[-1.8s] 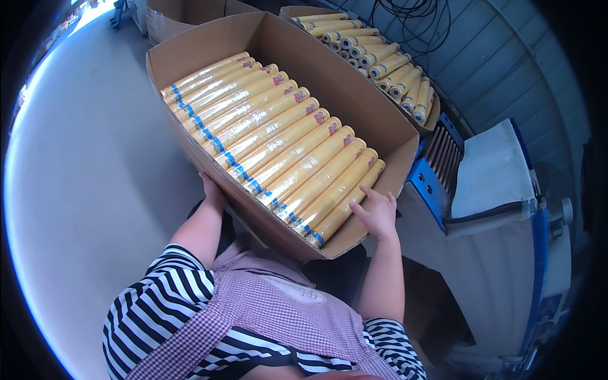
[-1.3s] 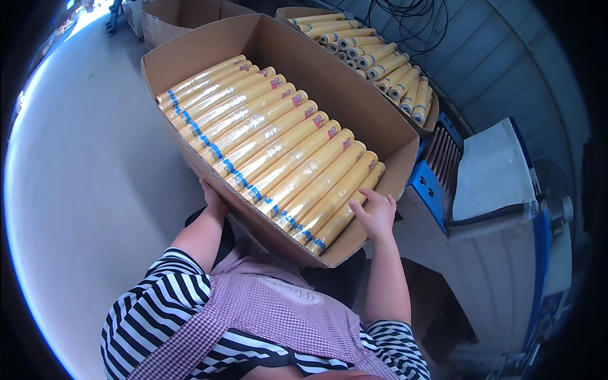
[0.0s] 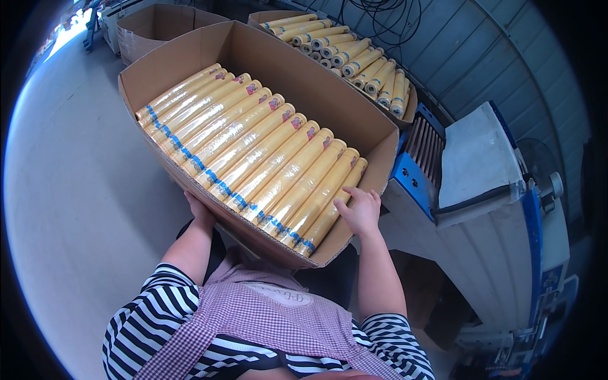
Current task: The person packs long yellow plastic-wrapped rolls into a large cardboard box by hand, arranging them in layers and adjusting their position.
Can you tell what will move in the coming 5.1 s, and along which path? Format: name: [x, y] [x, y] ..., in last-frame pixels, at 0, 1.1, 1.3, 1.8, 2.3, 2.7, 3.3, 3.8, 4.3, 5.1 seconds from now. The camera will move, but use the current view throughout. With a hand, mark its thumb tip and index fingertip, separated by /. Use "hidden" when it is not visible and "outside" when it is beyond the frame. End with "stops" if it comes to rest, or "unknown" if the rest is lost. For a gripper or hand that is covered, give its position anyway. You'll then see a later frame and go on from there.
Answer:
yellow plastic-wrapped roll: hidden [418, 138] [412, 132] [360, 87] [190, 95] [189, 102] [184, 101] stops
yellow plastic-wrapped roll: hidden hidden hidden hidden hidden [318, 110] [318, 110] [413, 131] [400, 119] [176, 94]
left hand: [187, 191]/[203, 179] [179, 184]/[195, 168] [182, 184]/[199, 170] [188, 200]/[206, 185] [156, 163]/[162, 156] [161, 163]/[162, 158] [157, 163]/[169, 157] [159, 152]/[170, 147] [153, 157]/[163, 154] [160, 165]/[164, 162]
right hand: [337, 202]/[346, 190] [370, 174]/[379, 153] [412, 147]/[420, 130] [381, 103]/[377, 86] [192, 98]/[189, 96] [183, 110]/[180, 105] [202, 114]/[196, 100] [427, 154]/[440, 140] [422, 141]/[424, 127] [173, 103]/[167, 102]

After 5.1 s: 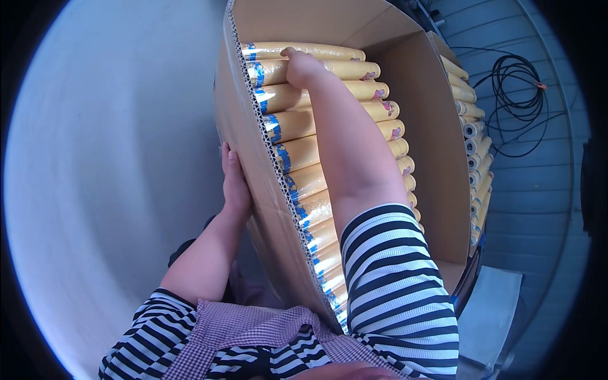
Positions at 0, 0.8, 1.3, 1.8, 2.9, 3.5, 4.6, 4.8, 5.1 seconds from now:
yellow plastic-wrapped roll: hidden hidden hidden hidden [476, 320] [476, 320] [478, 207] [439, 102] [320, 52]
left hand: [227, 154]/[230, 143] [225, 142]/[247, 136] [222, 142]/[247, 132] [227, 149]/[254, 138] [238, 179]/[260, 167] [246, 220]/[275, 208] [239, 198]/[267, 190] [242, 202]/[265, 197] [244, 215]/[263, 210]
right hand: [292, 70]/[281, 59] [418, 292]/[423, 273] [417, 315]/[419, 310] [415, 314]/[415, 309] [421, 308]/[422, 304] [420, 308]/[421, 303] [474, 230]/[489, 217] [435, 108]/[437, 90] [299, 48]/[294, 36]

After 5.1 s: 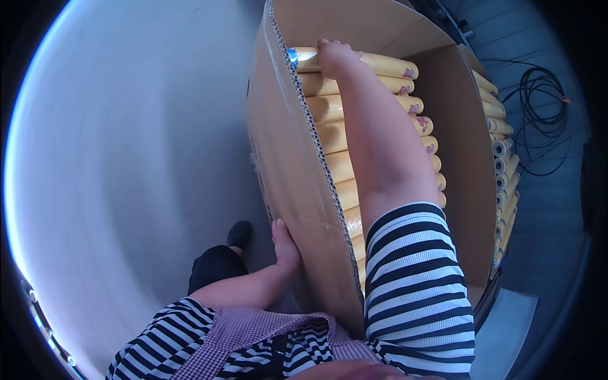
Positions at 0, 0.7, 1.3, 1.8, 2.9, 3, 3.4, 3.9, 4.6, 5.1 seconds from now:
yellow plastic-wrapped roll: hidden hidden hidden hidden [497, 323] [497, 323] [497, 323] [491, 289] [463, 83] [339, 36]
left hand: [274, 222]/[293, 218] [274, 215]/[293, 211] [281, 205]/[307, 198] [270, 206]/[294, 206] [270, 207]/[292, 205] [269, 206]/[288, 204] [277, 205]/[304, 198] [277, 203]/[302, 199] [272, 214]/[293, 210] [274, 223]/[292, 221]
right hand: [334, 57]/[328, 45] [334, 124]/[330, 94] [410, 346]/[424, 334] [352, 180]/[361, 144] [292, 150]/[309, 115] [290, 148]/[309, 114] [458, 212]/[477, 190] [482, 308]/[499, 297] [433, 74]/[429, 54] [286, 45]/[292, 29]

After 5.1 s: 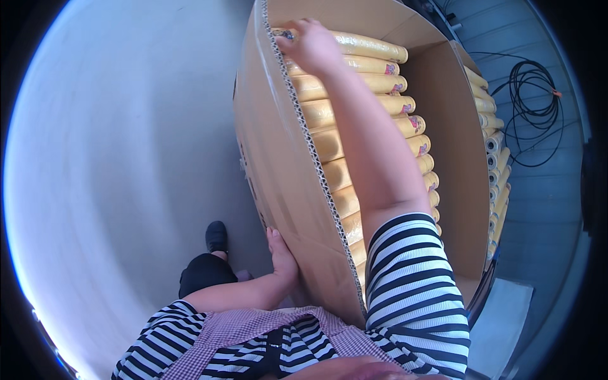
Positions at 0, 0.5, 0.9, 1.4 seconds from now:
yellow plastic-wrapped roll: [342, 43] [350, 53] [342, 51] [341, 49]
left hand: [269, 233]/[287, 228] [267, 233]/[284, 225] [267, 234]/[285, 229] [275, 237]/[275, 232]
right hand: [281, 48]/[286, 30] [262, 54]/[262, 42] [250, 49]/[252, 43] [353, 53]/[375, 46]

